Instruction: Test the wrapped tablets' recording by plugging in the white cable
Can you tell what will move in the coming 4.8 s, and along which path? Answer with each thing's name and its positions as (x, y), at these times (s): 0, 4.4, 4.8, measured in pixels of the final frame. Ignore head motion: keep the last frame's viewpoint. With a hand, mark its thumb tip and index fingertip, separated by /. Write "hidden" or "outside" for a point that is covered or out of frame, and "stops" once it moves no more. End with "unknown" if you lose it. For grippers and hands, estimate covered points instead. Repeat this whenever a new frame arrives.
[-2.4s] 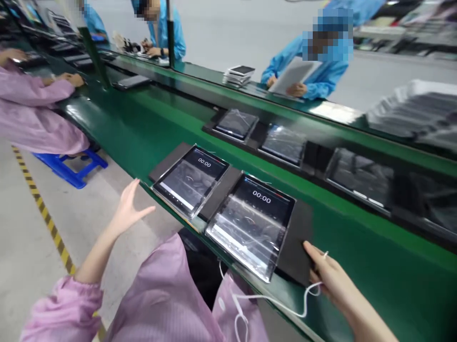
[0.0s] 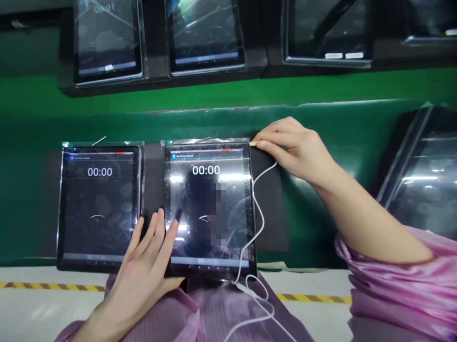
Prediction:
white earphone cable: (251, 241) (258, 236) (259, 227)
right hand: (256, 144)/(248, 147) (311, 233)/(290, 218) (250, 141)/(246, 141)

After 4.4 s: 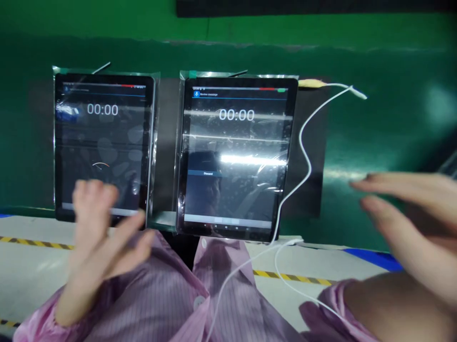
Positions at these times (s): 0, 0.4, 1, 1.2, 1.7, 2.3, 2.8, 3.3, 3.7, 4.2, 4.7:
white earphone cable: (284, 201) (282, 195) (287, 187) (285, 189) (300, 192) (289, 185) (223, 210) (222, 204) (212, 199) (219, 206) (204, 207)
right hand: (361, 197)/(339, 178) (297, 84)/(287, 89) (291, 88)/(288, 89) (287, 87)/(286, 84) (309, 96)/(305, 98) (344, 53)/(345, 54) (165, 83)/(168, 90) (162, 87)/(165, 95) (152, 86)/(159, 99) (139, 56)/(137, 53) (215, 240)/(192, 229)

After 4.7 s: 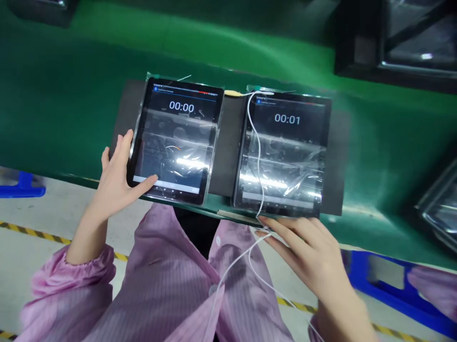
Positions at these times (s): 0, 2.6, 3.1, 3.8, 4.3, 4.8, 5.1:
white earphone cable: (261, 204) hidden hidden (219, 182) (224, 179) (227, 167) (227, 166)
wrapped tablet with lit screen: (284, 154) (284, 154) (284, 154) (284, 154) (286, 175) (291, 167) (299, 165)
wrapped tablet with lit screen: (176, 141) (176, 141) (176, 141) (176, 141) (177, 168) (174, 165) (178, 158)
long black foam tray: (228, 147) (228, 147) (228, 147) (228, 147) (232, 169) (230, 166) (235, 164)
left hand: (157, 176)/(132, 128) (180, 188)/(139, 129) (174, 185)/(134, 130) (145, 191)/(118, 149) (138, 190)/(128, 155) (132, 183)/(127, 155) (133, 175)/(133, 146)

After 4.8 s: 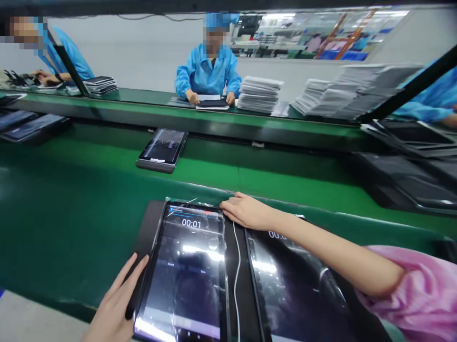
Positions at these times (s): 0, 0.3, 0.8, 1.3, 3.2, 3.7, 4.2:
white earphone cable: (237, 276) (237, 275) (245, 246) (253, 214) hidden hidden outside
wrapped tablet with lit screen: (300, 285) (307, 284) (311, 213) (307, 178) (360, 184) stops
wrapped tablet with lit screen: (186, 274) (189, 266) (229, 197) (242, 169) (282, 170) stops
long black foam tray: (240, 276) (245, 274) (268, 206) (274, 177) (316, 177) stops
labeled tablet on foam pad: (164, 149) (164, 149) (164, 149) (164, 149) (195, 150) (195, 173) (200, 264)
left hand: (136, 293)/(142, 261) (141, 281)/(150, 251) (192, 216)/(202, 189) (212, 184)/(219, 164) (184, 151)/(185, 153) (174, 182)/(176, 183) outside
right hand: (223, 210)/(225, 214) (227, 205)/(232, 210) (249, 168)/(252, 170) (265, 147)/(262, 152) unknown

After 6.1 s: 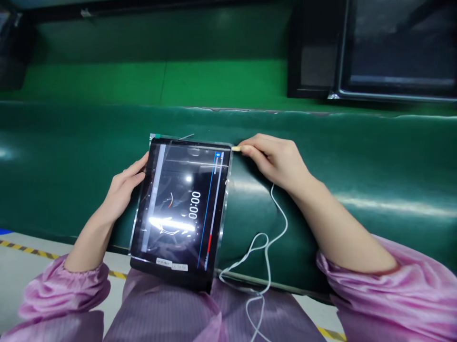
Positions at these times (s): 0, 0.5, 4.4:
white earphone cable: (264, 247) (268, 276) (260, 268)
labeled tablet on foam pad: (182, 209) (185, 198) (185, 206)
left hand: (146, 170)/(148, 153) (148, 170)/(152, 149) (153, 194)/(150, 159)
right hand: (241, 146)/(233, 152) (282, 306)/(258, 315) unknown

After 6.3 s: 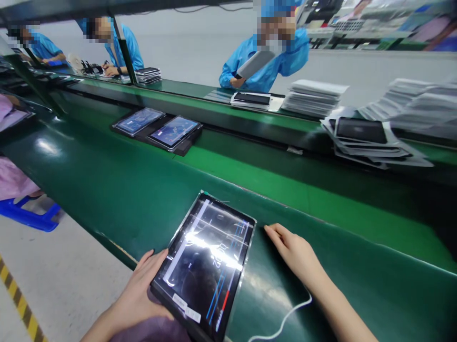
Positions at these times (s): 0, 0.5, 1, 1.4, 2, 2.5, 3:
white earphone cable: (286, 318) outside outside outside (289, 320) outside outside
labeled tablet on foam pad: (207, 263) (240, 206) (310, 163) (303, 174) stops
wrapped tablet with dark screen: hidden outside outside (374, 327) (240, 265) (234, 257) (232, 252)
left hand: (171, 323)/(163, 252) (212, 235)/(205, 198) (294, 196)/(286, 173) (352, 271)/(347, 251) (211, 230)/(214, 217) (206, 228)/(211, 215) (202, 248)/(206, 228)

